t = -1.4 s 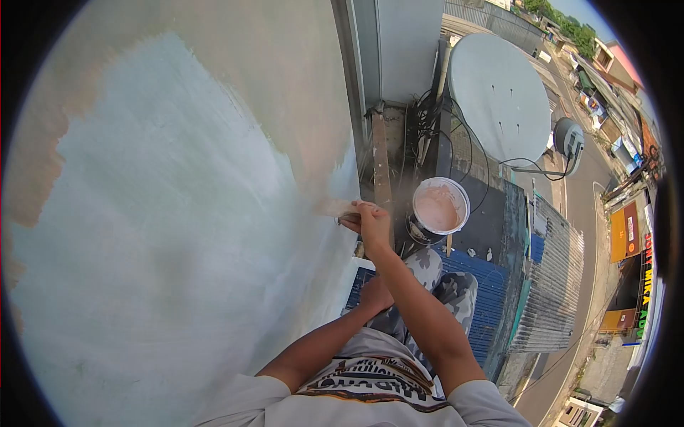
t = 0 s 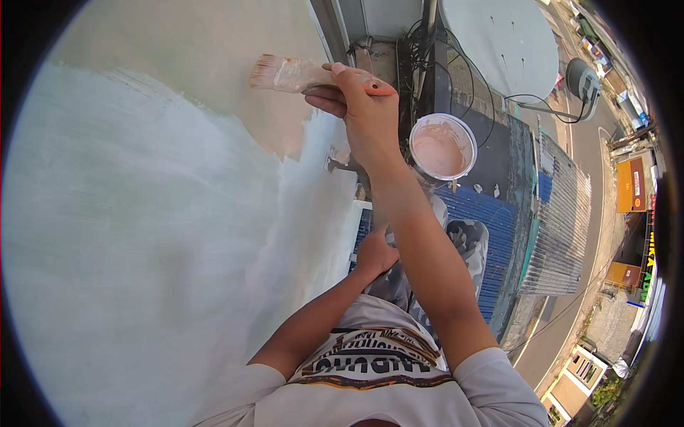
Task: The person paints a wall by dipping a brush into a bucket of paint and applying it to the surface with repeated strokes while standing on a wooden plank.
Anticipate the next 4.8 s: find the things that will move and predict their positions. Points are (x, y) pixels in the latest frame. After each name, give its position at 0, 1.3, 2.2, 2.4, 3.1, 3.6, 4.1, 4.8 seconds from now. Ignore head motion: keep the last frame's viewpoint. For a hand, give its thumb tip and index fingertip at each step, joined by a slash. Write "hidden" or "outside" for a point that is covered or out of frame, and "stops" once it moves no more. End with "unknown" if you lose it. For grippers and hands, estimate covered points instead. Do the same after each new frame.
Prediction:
paintbrush with orange-tipped handle: (315, 77) (306, 88) (343, 73) (348, 123) (353, 98) (346, 61) (330, 82) (348, 96)
left hand: (402, 245)/(388, 231) (402, 246)/(388, 229) (404, 247)/(385, 228) (404, 246)/(389, 233) (380, 202)/(368, 213) (376, 191)/(376, 206) stops
right hand: (342, 71)/(328, 73) (337, 78)/(321, 82) (363, 67)/(351, 69) (355, 116)/(350, 119) (361, 92)/(357, 95) (362, 59)/(353, 63) (336, 75)/(332, 78) (354, 89)/(351, 94)

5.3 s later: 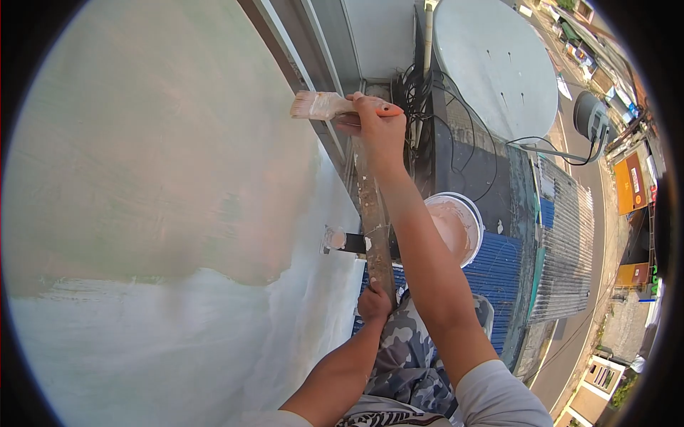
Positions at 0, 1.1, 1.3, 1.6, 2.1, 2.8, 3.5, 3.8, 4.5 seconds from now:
paintbrush with orange-tipped handle: (340, 106) (345, 155) (323, 128) (337, 73) (320, 106) (308, 76) (297, 37) hidden outside
right hand: (359, 96)/(348, 99) (353, 143)/(348, 149) (330, 114)/(324, 122) (359, 61)/(347, 67) (325, 91)/(320, 106) (316, 59)/(314, 71) (310, 16)/(309, 29) unknown

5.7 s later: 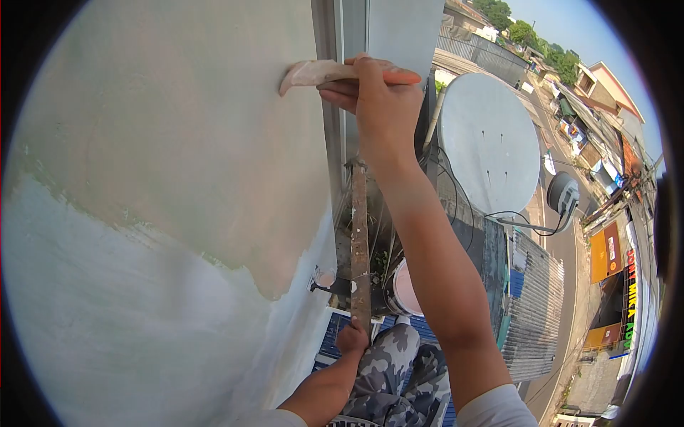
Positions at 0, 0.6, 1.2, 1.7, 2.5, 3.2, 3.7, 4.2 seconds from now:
paintbrush with orange-tipped handle: (342, 73) (325, 219) (320, 264) (346, 217) (336, 255) (322, 278) (243, 229) (297, 302)
left hand: (355, 317)/(355, 331) (352, 342)/(346, 349) (326, 373)/(326, 377) (330, 375)/(328, 379) (331, 386)/(328, 385) (325, 390)/(322, 388) (319, 392)/(318, 389) (318, 394)/(315, 392)
right hand: (363, 60)/(348, 64) (342, 205)/(334, 210) (331, 249)/(326, 249) (378, 209)/(361, 204) (358, 248)/(347, 246) (347, 275)/(336, 269) (313, 241)/(272, 213) (314, 299)/(308, 295)

